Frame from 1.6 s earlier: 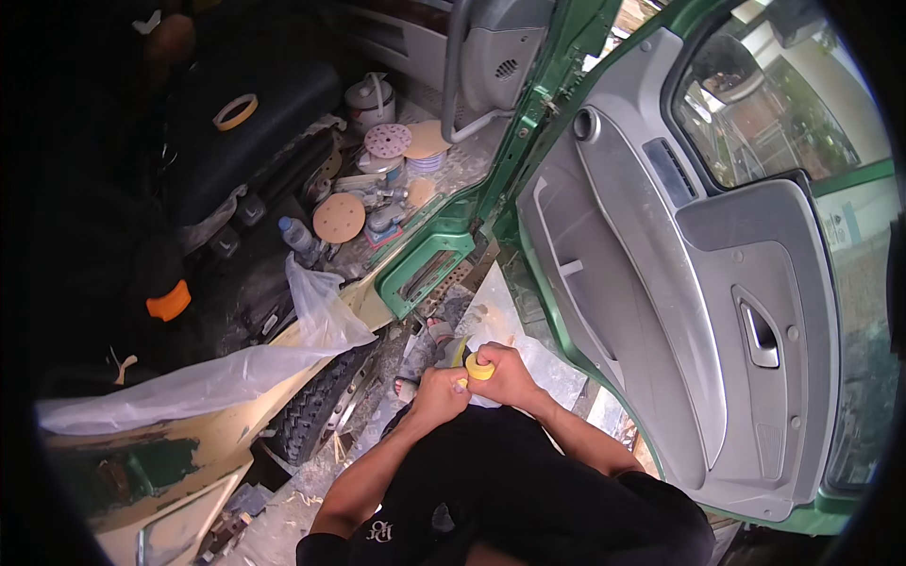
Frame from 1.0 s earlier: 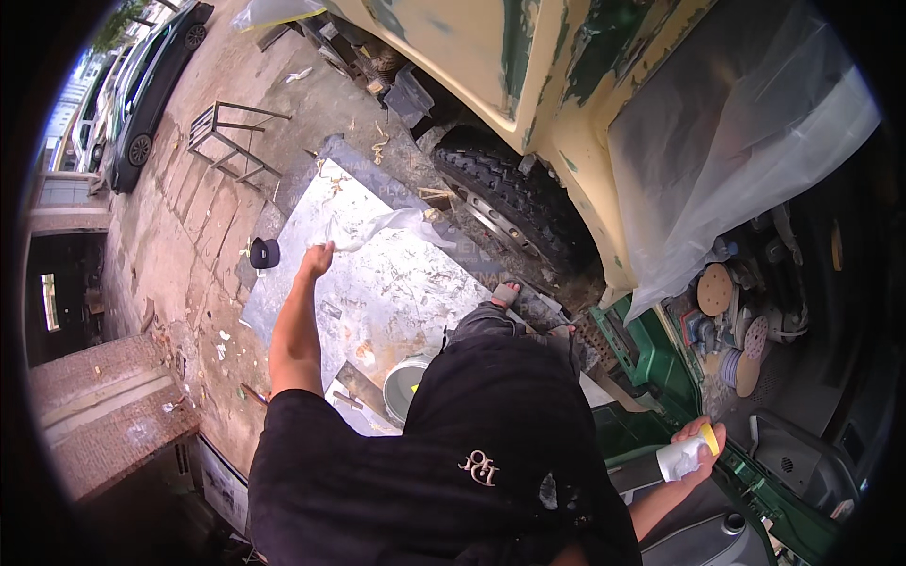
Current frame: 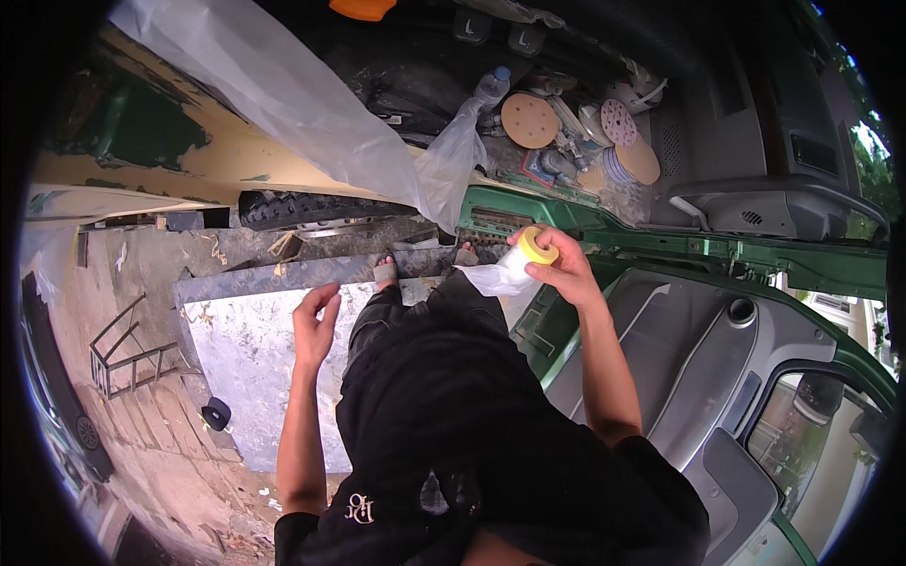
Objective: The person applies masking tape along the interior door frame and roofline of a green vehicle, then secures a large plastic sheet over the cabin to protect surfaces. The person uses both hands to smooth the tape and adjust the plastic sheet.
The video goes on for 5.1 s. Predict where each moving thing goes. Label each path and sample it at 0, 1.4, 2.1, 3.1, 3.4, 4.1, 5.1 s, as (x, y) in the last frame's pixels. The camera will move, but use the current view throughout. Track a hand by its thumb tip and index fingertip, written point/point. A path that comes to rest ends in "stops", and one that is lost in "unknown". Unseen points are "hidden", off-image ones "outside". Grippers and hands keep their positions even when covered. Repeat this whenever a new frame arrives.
roll of masking film with yellow tape: (527, 256) (544, 253) (516, 235) (451, 228) (450, 228) (473, 226) (470, 217)
large translucent plastic sheet: (304, 106) (279, 177) (278, 194) (362, 159) (377, 159) (408, 151) (444, 138)
left hand: (338, 299)/(335, 288) (486, 132)/(480, 116) (463, 214)/(465, 191) (462, 172)/(470, 166) (459, 173)/(463, 171) (452, 180)/(460, 172) (445, 189)/(463, 174)
right hand: (525, 269)/(541, 258) (540, 254)/(544, 246) (509, 203)/(502, 208) (441, 200)/(441, 206) (442, 205)/(444, 209) (469, 191)/(455, 194) (465, 181)/(463, 192)

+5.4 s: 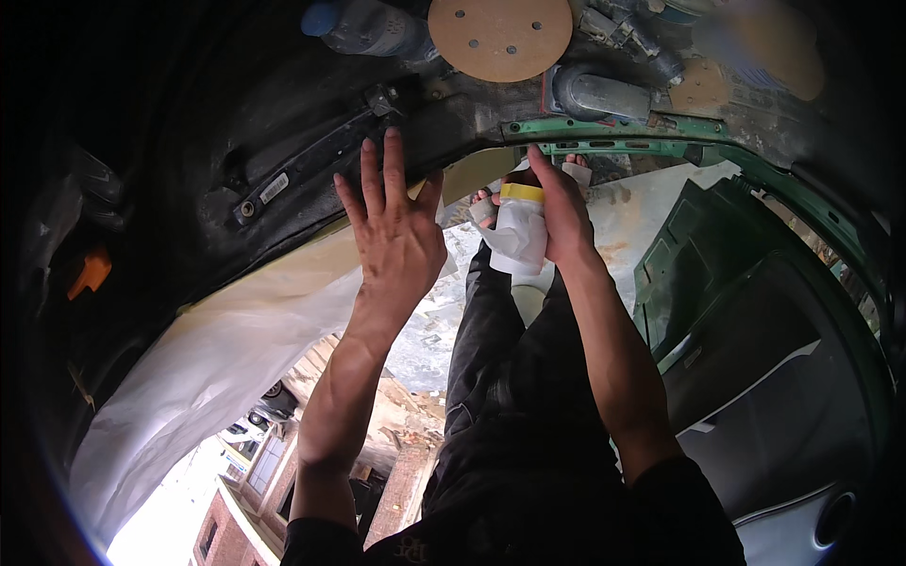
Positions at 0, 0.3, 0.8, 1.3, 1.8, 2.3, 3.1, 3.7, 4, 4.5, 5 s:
roll of masking film with yellow tape: (520, 226) (518, 245) (517, 195) (496, 230) (472, 196) (471, 199) (499, 183) (531, 194) (521, 183) (521, 189) (547, 171)
left hand: (418, 218)/(433, 176) (500, 235)/(479, 219) (407, 203)/(407, 221) (338, 265)/(345, 280) (306, 243)/(304, 252) (411, 255)/(411, 234) (447, 235)/(434, 212) (469, 225)/(450, 201) (470, 229)/(459, 213) (491, 213)/(488, 187) (480, 213)/(479, 197)
right hand: (534, 146)/(504, 168) (514, 165)/(498, 197) (463, 185)/(477, 172) (455, 217)/(472, 204) (420, 189)/(460, 169) (421, 190)/(457, 173) (448, 166)/(480, 153) (501, 159)/(526, 165) (488, 150)/(527, 158) (493, 154)/(522, 155) (533, 139)/(558, 142)

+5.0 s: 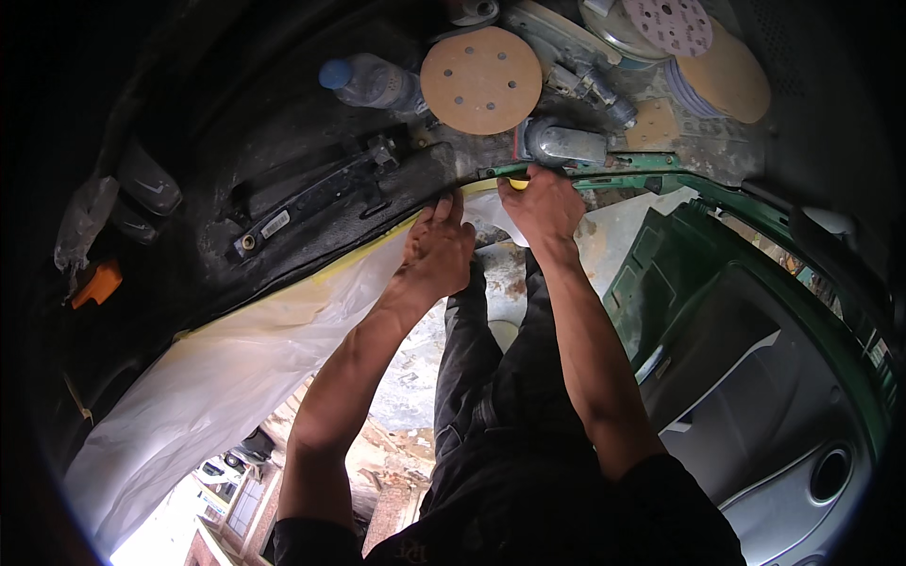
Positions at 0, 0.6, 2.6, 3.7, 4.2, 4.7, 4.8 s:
roll of masking film with yellow tape: (518, 209) (505, 211) (609, 204) (599, 206) (608, 208) (689, 199) (692, 197)
left hand: (459, 250)/(458, 236) (469, 240)/(474, 219) (552, 216)/(548, 183) (552, 223)/(568, 194) (552, 220)/(567, 173) (559, 224)/(574, 179) (566, 219)/(577, 178)
right hand: (505, 182)/(527, 183) (488, 172)/(507, 174) (583, 177)/(609, 179) (578, 179)/(602, 181) (584, 184)/(606, 179) (667, 172)/(687, 175) (668, 169)/(687, 172)

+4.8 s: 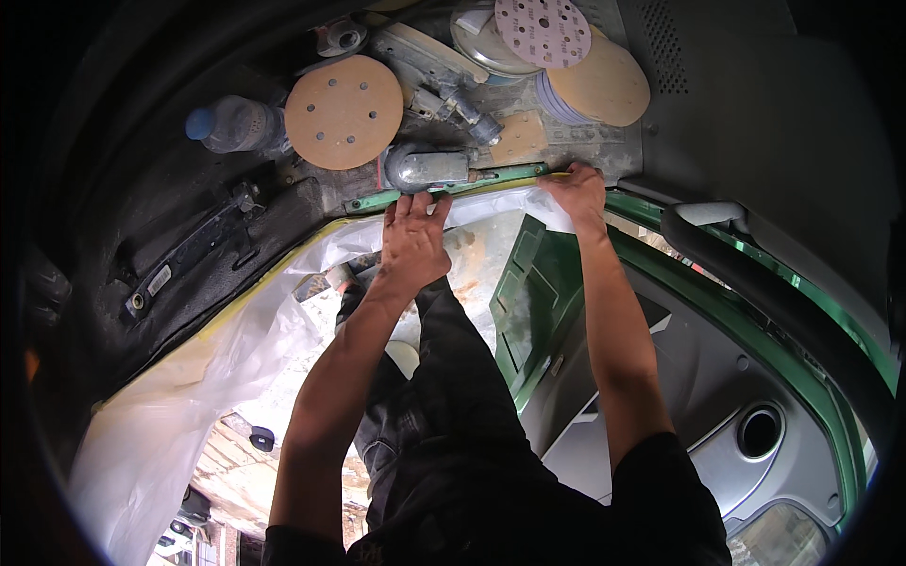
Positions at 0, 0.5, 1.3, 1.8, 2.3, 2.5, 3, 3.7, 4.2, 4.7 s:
roll of masking film with yellow tape: (566, 201) (567, 201) (604, 213) (593, 211) (596, 229) (598, 219) (597, 216) (628, 227) (615, 231) (647, 217)
left hand: (437, 240)/(445, 198) (514, 228)/(521, 192) (512, 229)/(515, 221) (552, 227)/(556, 213) (542, 229)/(549, 219) (541, 231)/(549, 219) (565, 243)/(574, 219) (562, 239)/(572, 226) (557, 238)/(571, 220) (572, 241)/(577, 221)
right hand: (540, 177)/(561, 177) (547, 189)/(558, 176) (583, 187)/(610, 188) (578, 185)/(608, 187) (586, 198)/(603, 215) (587, 188)/(610, 200) (586, 187)/(608, 196) (618, 206)/(642, 206) (607, 211)/(627, 209) (639, 188)/(658, 189)

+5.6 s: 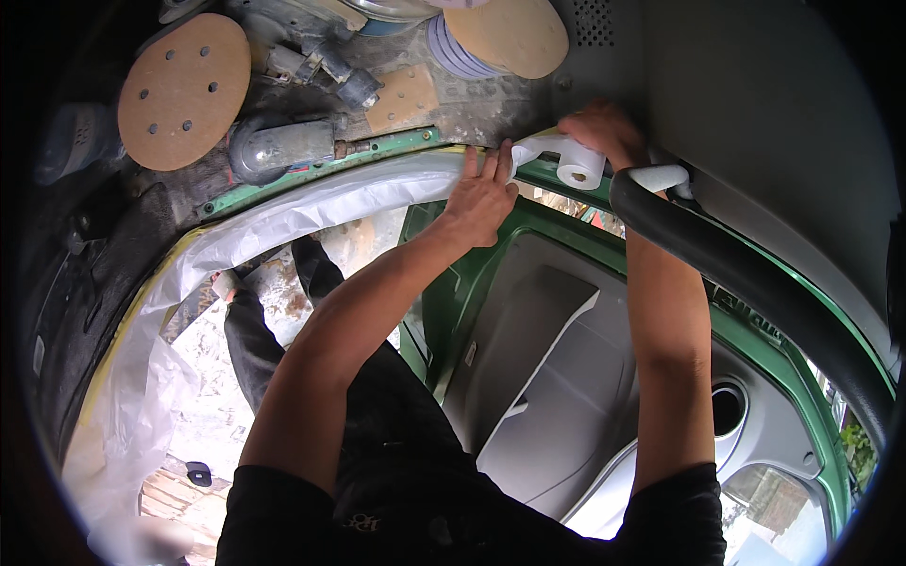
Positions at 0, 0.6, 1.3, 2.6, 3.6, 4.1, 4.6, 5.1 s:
roll of masking film with yellow tape: (583, 156) (573, 176) (572, 173) (575, 192) (601, 215) (600, 217) (607, 223) (608, 224)
left hand: (483, 226)/(497, 186) (500, 219)/(499, 184) (485, 204)/(489, 179) (507, 200)/(517, 152) (520, 197)/(524, 150) (513, 193)/(523, 151) (510, 198)/(521, 147) (532, 203)/(537, 153)
right hand: (564, 141)/(566, 131) (558, 149)/(578, 145) (553, 153)/(566, 151) (563, 169)/(586, 165) (598, 173)/(616, 170) (577, 206)/(606, 192) (609, 184)/(632, 184) (622, 182)/(646, 184)

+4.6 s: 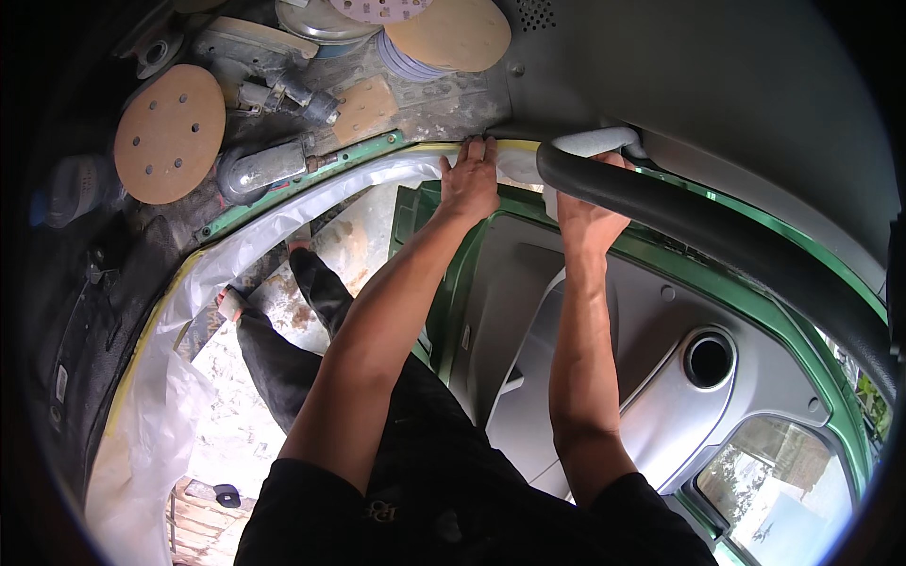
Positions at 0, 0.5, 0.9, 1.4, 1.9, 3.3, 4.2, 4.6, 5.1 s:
roll of masking film with yellow tape: (569, 195) (571, 197) (570, 195) (573, 196) (565, 216) (636, 210) (644, 213) (737, 236) (739, 233)
left hand: (484, 187)/(487, 138) (504, 189)/(503, 141) (510, 190)/(519, 144) (523, 191)/(534, 155) (555, 190)/(558, 166) (499, 187)/(510, 139) (583, 220)/(610, 160) (595, 219)/(614, 154) (614, 219)/(634, 152)
right hand: (565, 159)/(589, 155) (579, 154)/(603, 154) (579, 156)/(606, 148) (576, 158)/(604, 149) (554, 181)/(574, 171) (645, 163)/(671, 182) (638, 189)/(663, 178) (737, 205)/(765, 215) (739, 200)/(760, 219)

